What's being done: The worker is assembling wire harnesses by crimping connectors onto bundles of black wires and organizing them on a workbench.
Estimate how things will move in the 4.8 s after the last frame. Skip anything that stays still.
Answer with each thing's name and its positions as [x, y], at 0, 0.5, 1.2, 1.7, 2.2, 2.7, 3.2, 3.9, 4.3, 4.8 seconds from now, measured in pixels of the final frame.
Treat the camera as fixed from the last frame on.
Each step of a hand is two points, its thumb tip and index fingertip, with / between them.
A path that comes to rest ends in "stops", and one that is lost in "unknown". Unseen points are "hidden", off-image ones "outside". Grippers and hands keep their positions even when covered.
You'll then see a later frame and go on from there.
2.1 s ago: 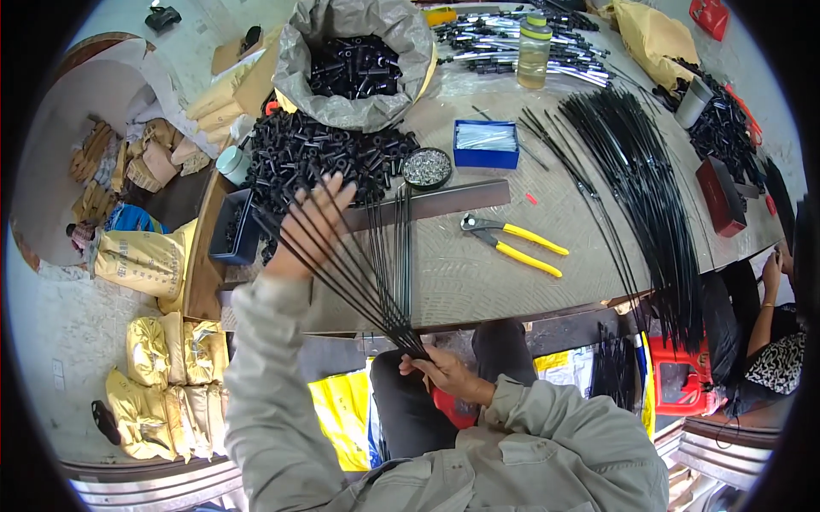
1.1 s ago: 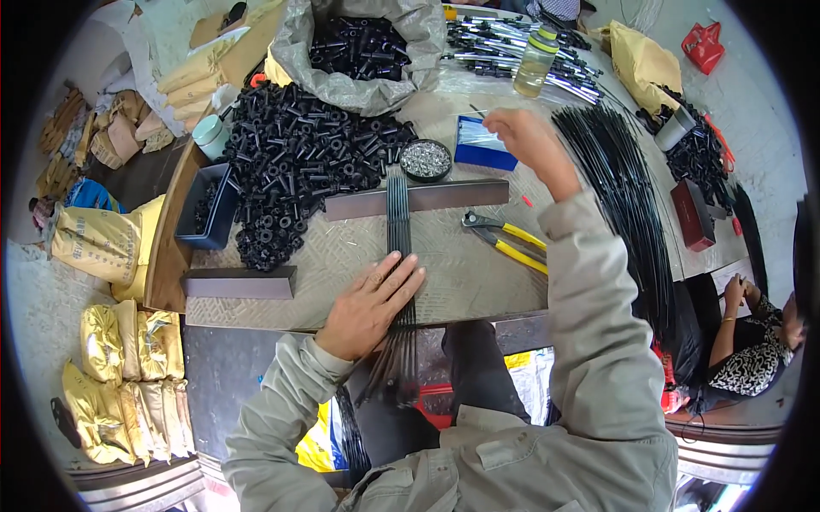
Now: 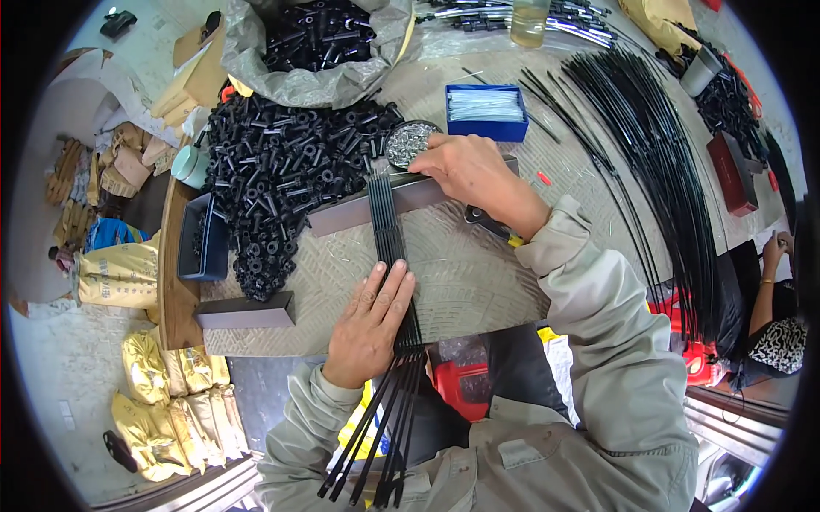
bundle of black umbrella ribs: [398, 307] [400, 306] [399, 308] [405, 315] [407, 317] [409, 318] [406, 320] [410, 330] stops
left hand: [401, 323]/[408, 277] [408, 333]/[406, 277] [391, 317]/[409, 275] [434, 352]/[412, 278] unknown
right hand: [427, 169]/[419, 168] [428, 167]/[417, 169] [422, 168]/[415, 170] [418, 167]/[413, 169] [415, 164]/[412, 164] [427, 161]/[425, 157] [447, 123]/[444, 117] [492, 99]/[492, 96] [491, 98]/[488, 98] [417, 165]/[412, 167]

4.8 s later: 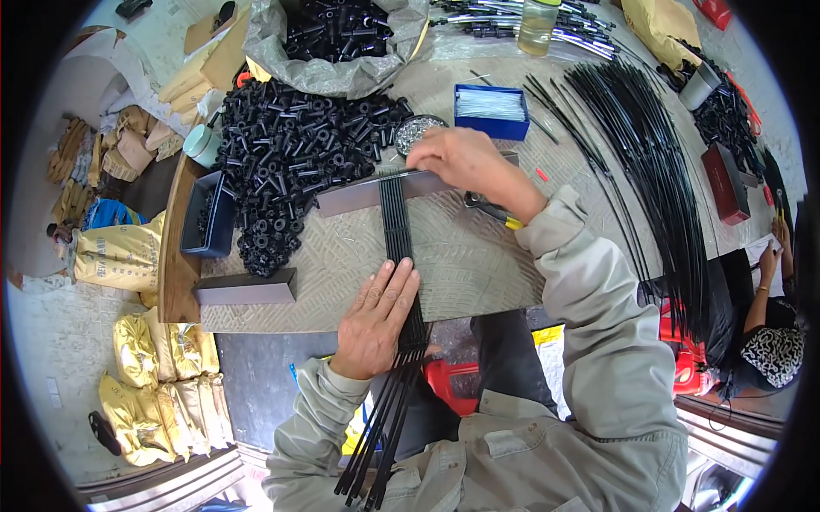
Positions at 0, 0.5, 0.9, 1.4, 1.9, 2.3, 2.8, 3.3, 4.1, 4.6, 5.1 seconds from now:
bundle of black umbrella ribs: [409, 314] [411, 313] [410, 312] [411, 312] [411, 313] [411, 313] [410, 294] [394, 322] [403, 381] [392, 383] [397, 333]
thin silver wire: hidden hidden hidden hidden hidden hidden [388, 165] [364, 213] hidden hidden hidden
thin silver wire: [397, 174] [401, 172] [400, 171] [394, 172] [393, 172] [393, 172] [390, 177] [368, 227] hidden hidden hidden
right hand: [425, 155]/[420, 156] [436, 158]/[429, 163] [439, 158]/[431, 163] [429, 163]/[421, 162] [420, 162]/[414, 160] [434, 156]/[430, 152] [500, 99]/[500, 99] [520, 292]/[496, 271] [494, 372]/[440, 400] [464, 385]/[417, 401] [431, 434]/[403, 441]

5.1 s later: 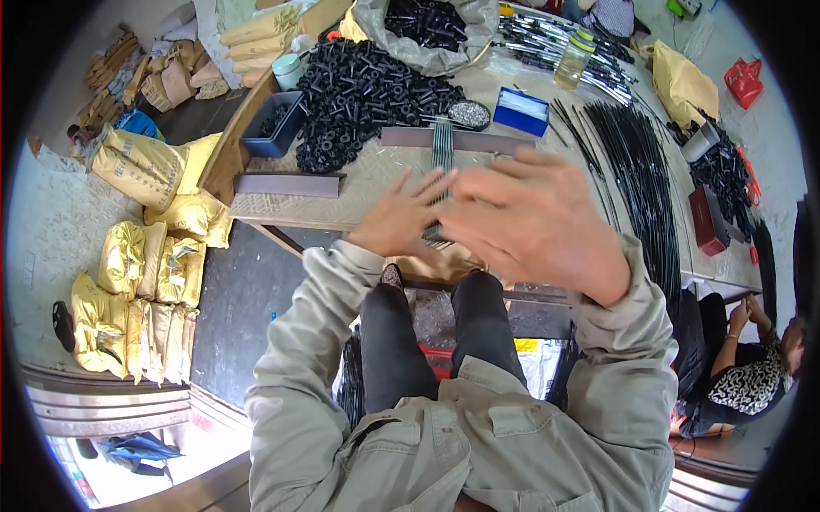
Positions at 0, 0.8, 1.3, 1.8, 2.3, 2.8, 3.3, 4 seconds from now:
bundle of black umbrella ribs: [439, 198] [376, 239] [436, 294] [434, 353] [429, 315] [424, 301] [427, 311] [432, 361]
black plastic runner sleeve: hidden hidden hidden hidden hidden hidden [439, 16] [419, 155]
thin silver wire: hidden hidden hidden [425, 350] [417, 281] [416, 278] [418, 273] [414, 287]
left hand: [450, 254]/[466, 206] [385, 268]/[378, 241] [455, 346]/[455, 334] [443, 355]/[459, 352] [435, 286]/[444, 295] [434, 283]/[445, 291] [432, 279]/[443, 289] [431, 294]/[443, 304]
right hand: [465, 239]/[450, 220] [474, 360]/[466, 344] [438, 360]/[434, 343] [457, 347]/[432, 324] [446, 60]/[440, 49] [449, 55]/[453, 41] [438, 36]/[443, 24] [438, 125]/[433, 112]

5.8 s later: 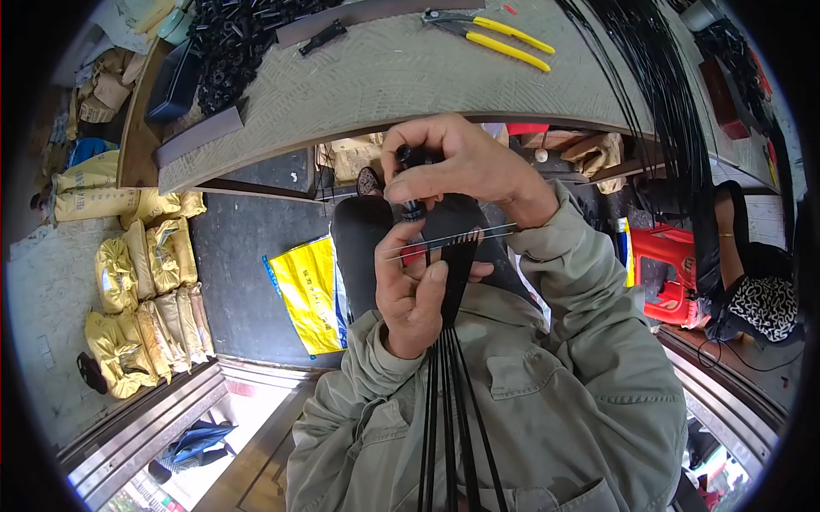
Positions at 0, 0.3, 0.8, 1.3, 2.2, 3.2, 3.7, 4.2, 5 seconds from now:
bundle of black umbrella ribs: [450, 320] [449, 319] [448, 316] [442, 313] [422, 310] [424, 329] [425, 327] [409, 320] [412, 320]
black plastic runner sleeve: [405, 159] [412, 158] [414, 160] [409, 168] [460, 225] [424, 262] [415, 252] [369, 166] [352, 173]
black plastic notched hub: [411, 207] [413, 207] [413, 209] [411, 218] [364, 215] [346, 240] [346, 244] [403, 215] [386, 216]
thin silver wire: [451, 244] [448, 242] [446, 233] [436, 222] [391, 223] [380, 244] [379, 241] [395, 232] [374, 231]
thin silver wire: [451, 237] [448, 236] [446, 226] [435, 212] [390, 214] [383, 239] [380, 234] [391, 228] [372, 226]
left hand: [440, 266]/[412, 217] [438, 263]/[412, 214] [434, 253]/[412, 215] [425, 241]/[411, 217] [388, 248]/[357, 221] [351, 271]/[348, 244] [341, 273]/[347, 240] [392, 243]/[387, 216] [386, 236]/[374, 205]
right hand: [393, 196]/[392, 183] [388, 197]/[403, 182] [378, 199]/[406, 183] [372, 209]/[411, 188] [430, 202]/[406, 191] [378, 263]/[384, 243] [380, 267]/[382, 259] [354, 175]/[333, 159] [348, 198]/[333, 155]

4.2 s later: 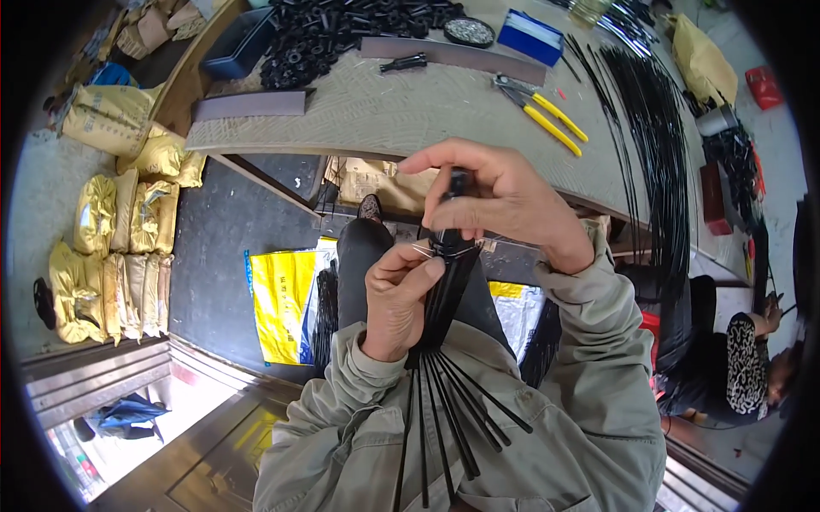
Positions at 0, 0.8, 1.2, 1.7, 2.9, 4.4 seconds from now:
bundle of black umbrella ribs: [433, 335] [432, 337] [432, 337] [431, 342] [347, 306] [305, 311]
black plastic runner sleeve: [456, 192] [428, 193] [427, 202] [358, 210] [353, 279] [274, 275]
black plastic notched hub: [450, 242] [431, 239] [424, 243] [376, 249] [378, 283] [314, 292]
thin silver wire: [438, 255] [416, 250] [407, 250] [413, 248] [410, 298] [336, 294]
thin silver wire: [436, 251] [416, 245] [407, 245] [412, 242] [412, 292] [334, 290]
left hand: [434, 264]/[434, 240] [428, 257]/[421, 227] [421, 265]/[419, 233] [367, 267]/[380, 236] [374, 307]/[362, 246] [295, 303]/[297, 272]
right hand: [446, 194]/[420, 175] [417, 213]/[417, 171] [427, 226]/[439, 149] [402, 272]/[400, 248] [387, 294]/[398, 281] [338, 312]/[345, 301]

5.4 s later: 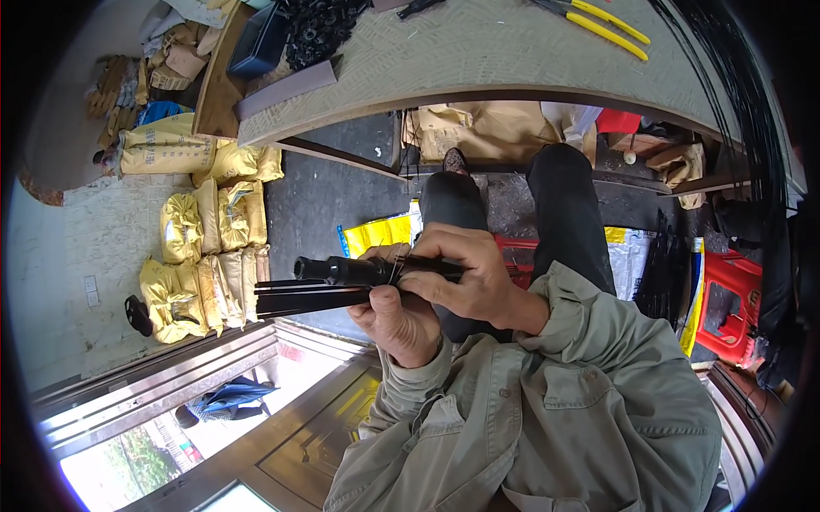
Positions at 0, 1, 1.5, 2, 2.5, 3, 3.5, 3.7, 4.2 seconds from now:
bundle of black umbrella ribs: [359, 292] [358, 288] [355, 285] [362, 292] [353, 317] [385, 293] [427, 239] [418, 254] [446, 262]
yellow-handled pliers: [592, 19] [592, 19] [592, 19] [592, 19] [592, 19] [592, 19] [570, 11] [593, 6] [571, 202]
black plastic runner sleeve: [325, 270] [328, 268] [322, 271] [331, 277] [334, 311] [382, 288] [439, 226] [433, 251] [458, 263]
black plastic notched hub: [374, 273] [375, 270] [373, 272] [377, 275] [379, 303] [412, 280] hidden hidden hidden
thin silver wire: [396, 271] [398, 273] [399, 281] [400, 289] [401, 297] [433, 273] [477, 240] [471, 259] hidden
thin silver wire: [393, 268] [394, 270] [397, 277] [401, 283] [405, 289] [435, 261] [478, 227] [470, 244] hidden
left hand: [376, 299]/[364, 255] [357, 295]/[369, 246] [352, 295]/[369, 247] [364, 303]/[385, 255] [363, 340]/[393, 276] [450, 264]/[428, 253] [476, 236]/[468, 228] [468, 252]/[457, 245] [477, 262]/[458, 247]
right hand: [406, 285]/[412, 265] [408, 290]/[414, 272] [404, 280]/[407, 263] [408, 283]/[422, 261] [408, 308]/[410, 252] [443, 278]/[424, 236] [587, 28]/[603, 21] [596, 25]/[609, 26] [574, 149]/[539, 145]

